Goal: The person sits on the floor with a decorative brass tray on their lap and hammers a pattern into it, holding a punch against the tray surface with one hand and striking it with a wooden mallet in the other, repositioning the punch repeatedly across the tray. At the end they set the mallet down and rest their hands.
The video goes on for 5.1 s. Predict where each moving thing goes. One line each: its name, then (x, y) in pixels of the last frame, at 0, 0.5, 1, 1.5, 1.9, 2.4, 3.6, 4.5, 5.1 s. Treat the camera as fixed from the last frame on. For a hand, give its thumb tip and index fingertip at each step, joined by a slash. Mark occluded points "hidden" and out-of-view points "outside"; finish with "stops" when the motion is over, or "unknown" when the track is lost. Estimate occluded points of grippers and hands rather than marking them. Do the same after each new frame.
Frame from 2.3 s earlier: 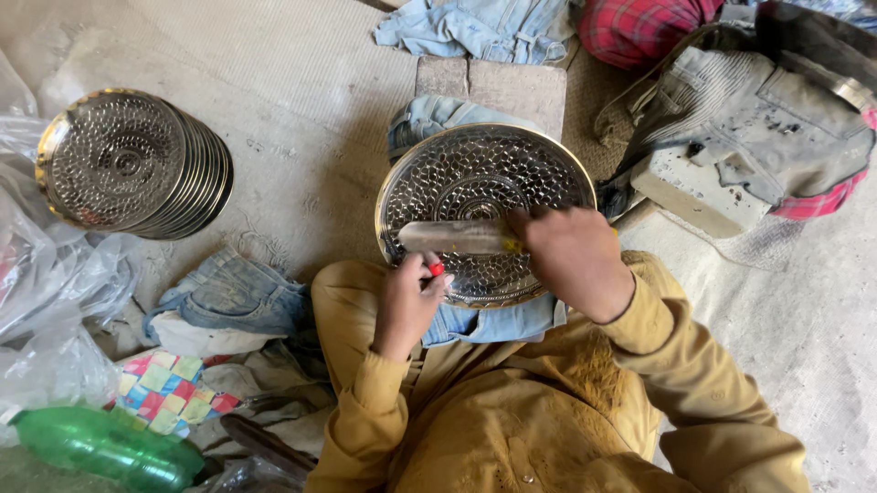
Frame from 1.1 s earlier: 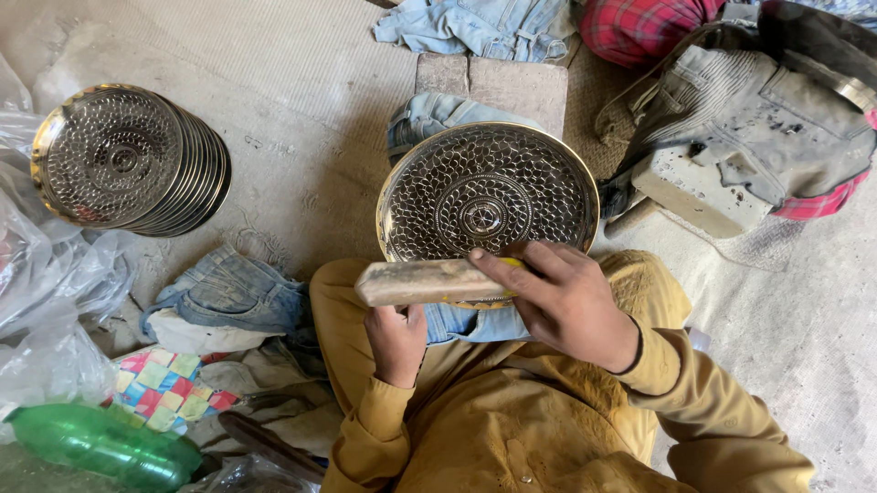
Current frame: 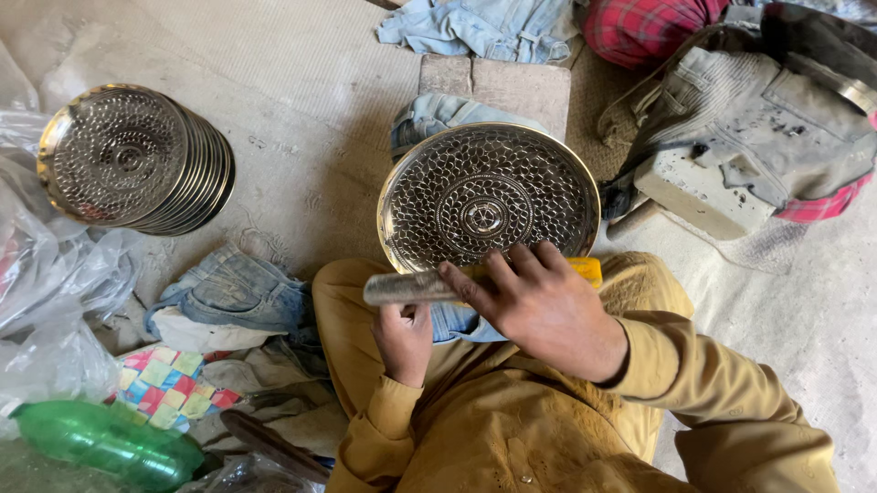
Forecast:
wooden mallet with yellow handle: (480, 281) (459, 276) (488, 256) (475, 222) (482, 213) (497, 228) (485, 261) (482, 278) (482, 272)
metal punch with red grip: hidden (408, 307) (419, 280) (423, 266) (427, 264) (436, 264) (410, 288) hidden hidden
left hand: (426, 293)/(412, 286) (430, 292)/(419, 281) (435, 282)/(421, 271) (443, 276)/(426, 274) (448, 275)/(429, 270) (453, 275)/(438, 269) (425, 288)/(410, 287) (425, 298)/(412, 288) (431, 293)/(415, 284)
right hand: (489, 286)/(444, 259) (490, 287)/(438, 253) (501, 263)/(453, 235) (510, 251)/(471, 197) (517, 230)/(476, 184) (527, 245)/(475, 207) (538, 283)/(488, 228) (498, 290)/(450, 257) (494, 283)/(451, 251)

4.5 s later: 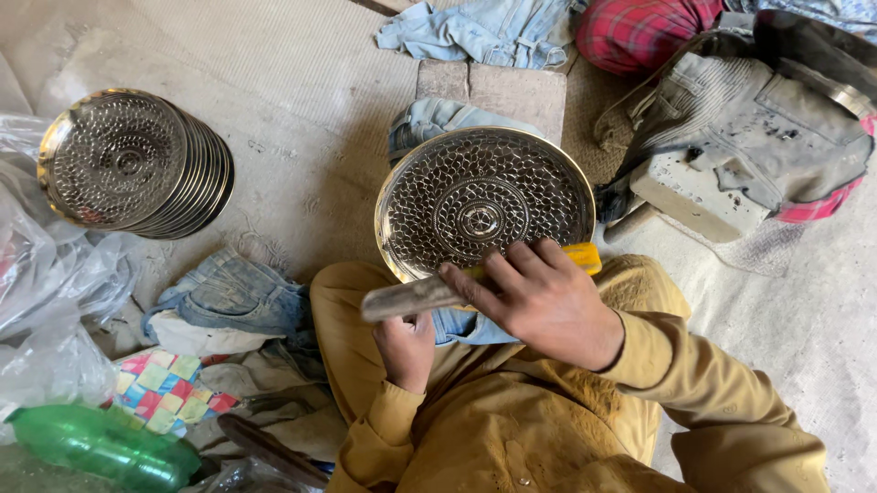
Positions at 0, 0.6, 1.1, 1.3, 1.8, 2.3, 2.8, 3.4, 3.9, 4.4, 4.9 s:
patterned brass tray: (485, 216) (485, 216) (485, 216) (485, 216) (485, 216) (485, 216) (485, 216) (482, 218) (490, 240) (250, 176) (303, 161)
wooden mallet with yellow handle: (480, 281) (480, 275) (456, 264) (456, 251) (491, 240) (482, 210) (500, 236) (610, 293) (600, 288) (600, 282) (594, 279)
metal punch with red grip: hidden hidden (416, 291) (417, 282) (424, 271) (427, 267) (435, 265) (354, 263) (372, 251) (184, 283) (265, 214)
left hand: (423, 302)/(410, 292) (429, 297)/(413, 287) (431, 289)/(419, 284) (435, 284)/(424, 282) (439, 279)/(430, 271) (448, 280)/(434, 273) (452, 277)/(438, 269) (381, 247)/(367, 237) (387, 226)/(386, 248) (182, 249)/(211, 242) (254, 184)/(269, 186)
right hand: (496, 292)/(447, 260) (492, 286)/(448, 254) (482, 270)/(440, 234) (490, 263)/(448, 223) (509, 245)/(463, 217) (517, 239)/(476, 182) (536, 249)/(484, 215) (585, 311)/(589, 294) (573, 303)/(581, 287) (572, 300)/(579, 290) (569, 295)/(575, 273)

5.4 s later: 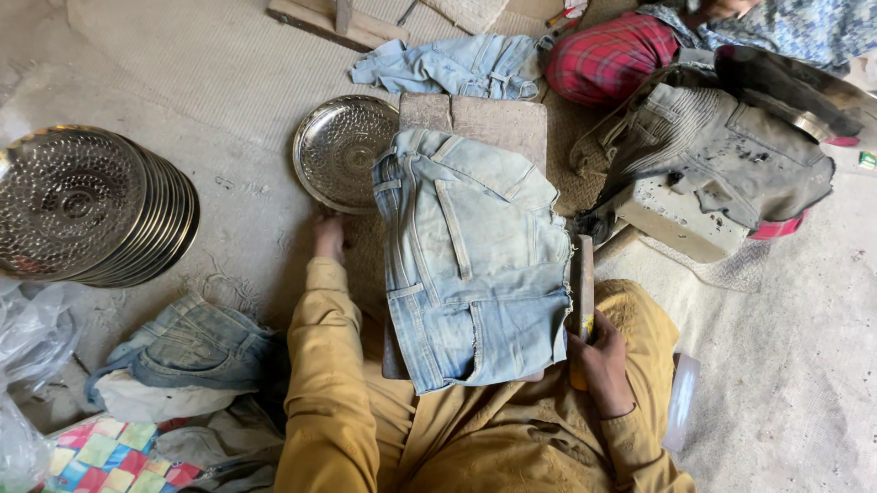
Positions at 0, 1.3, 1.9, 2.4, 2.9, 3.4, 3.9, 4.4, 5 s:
patterned brass tray: (63, 203) (93, 218) (449, 195) (467, 240) (473, 244) stops
wooden mallet with yellow handle: (582, 308) (581, 307) (586, 312) (607, 301) (595, 269) (581, 298) (582, 287) (591, 286) (578, 280)
metal punch with red grip: hidden hidden (367, 283) (387, 313) (331, 305) (474, 242) (497, 255) (502, 264) (500, 265)
left hand: (346, 183)/(340, 178) (93, 239)/(111, 223) (405, 295)/(392, 272) (427, 329)/(407, 303) (355, 296)/(344, 288) (485, 271)/(477, 257) (502, 275)/(505, 243) (503, 282)/(508, 256) (502, 281)/(502, 260)
right hand: (560, 323)/(564, 298) (558, 322)/(565, 294) (560, 328)/(562, 310) (581, 322)/(586, 310) (560, 307)/(567, 294) (563, 354)/(573, 315) (570, 331)/(601, 320) (592, 318)/(607, 298) (600, 319)/(611, 297)

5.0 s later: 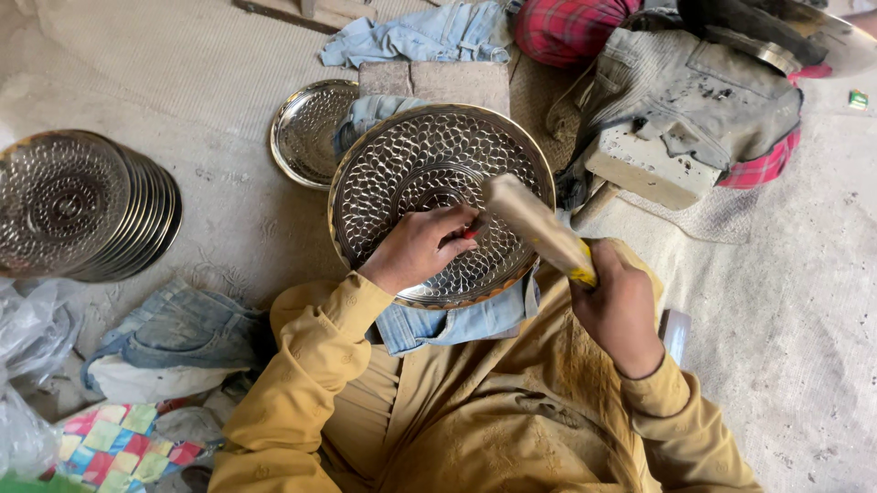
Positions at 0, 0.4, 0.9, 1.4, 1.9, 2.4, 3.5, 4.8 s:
wooden mallet with yellow handle: (551, 237) (552, 261) (548, 256) (546, 267) (570, 255) (548, 274) (566, 271) (568, 186)
metal punch with red grip: (473, 229) (471, 255) (478, 260) (477, 262) (477, 266) (476, 268) (473, 271) (466, 259)
left hand: (475, 244)/(474, 223) (473, 281)/(481, 241) (474, 284)/(482, 247) (474, 283)/(482, 250) (470, 284)/(483, 255) (469, 285)/(483, 254) (460, 282)/(479, 259) (475, 280)/(471, 259)
right hand: (575, 275)/(583, 251) (546, 296)/(558, 280) (549, 295)/(562, 280) (571, 301)/(574, 279) (578, 291)/(592, 279) (572, 309)/(573, 286) (571, 313)/(579, 283) (538, 211)/(561, 211)

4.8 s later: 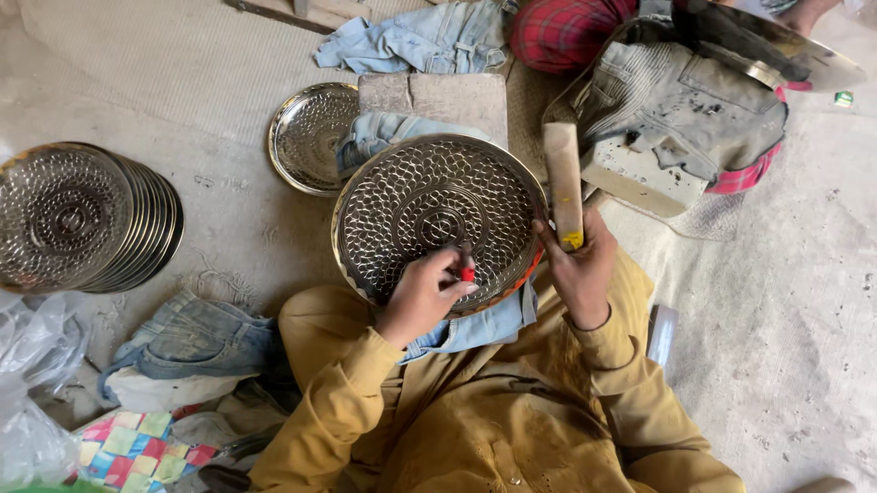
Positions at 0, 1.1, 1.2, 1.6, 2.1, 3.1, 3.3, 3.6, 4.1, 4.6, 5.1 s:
wooden mallet with yellow handle: (565, 196) (542, 256) (553, 241) (552, 245) (545, 254) (552, 255) (556, 253) (533, 270) (552, 257) (542, 266) (528, 276)
metal punch with red grip: (467, 267) (489, 269) (490, 268) (490, 269) (489, 271) (486, 276) (484, 277) (482, 280) (481, 280) stops
left hand: (476, 286)/(472, 267) (489, 286)/(492, 252) (488, 285)/(494, 255) (485, 285)/(494, 253) (486, 289)/(490, 257) (483, 293)/(488, 267) (480, 294)/(486, 270) stops
right hand: (536, 220)/(557, 220) (590, 278)/(581, 256) (580, 279)/(584, 254) (577, 281)/(577, 247) (577, 285)/(580, 268) (566, 288)/(572, 273) (562, 288)/(569, 275) (562, 300)/(563, 281) (558, 293)/(565, 280) (556, 299)/(563, 284) (555, 308)/(554, 291)

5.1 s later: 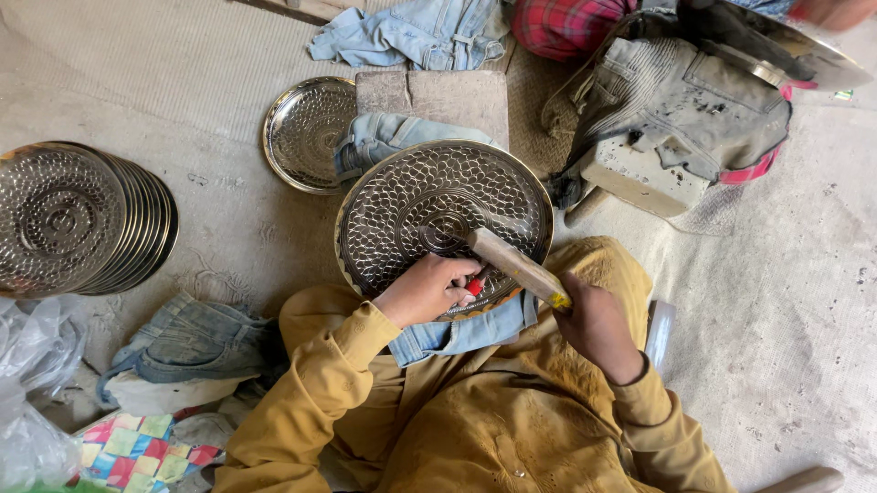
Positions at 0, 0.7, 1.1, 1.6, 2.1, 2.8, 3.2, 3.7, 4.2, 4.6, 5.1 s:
wooden mallet with yellow handle: (528, 274) (536, 270) (524, 277) (559, 243) (561, 218) (537, 250) (541, 247) (558, 231) (534, 249) (537, 248) (542, 247)
metal punch with red grip: (477, 283) (475, 283) (471, 285) (432, 243) (477, 257) (496, 265) (496, 265) (496, 266) stops
left hand: (470, 297)/(479, 271) (465, 294)/(477, 271) (463, 296)/(476, 272) (442, 266)/(438, 246) (493, 276)/(483, 252) (498, 282)/(500, 249) (498, 282)/(500, 250) (494, 284)/(494, 264) stops
right hand: (555, 306)/(555, 289) (549, 305)/(553, 285) (549, 310)/(552, 296) (517, 266)/(535, 254) (543, 236)/(560, 231) (576, 268)/(568, 248) (585, 263)/(576, 248) (577, 262)/(584, 249) (581, 269)/(572, 259) (576, 278)/(569, 249) (567, 277)/(567, 243)

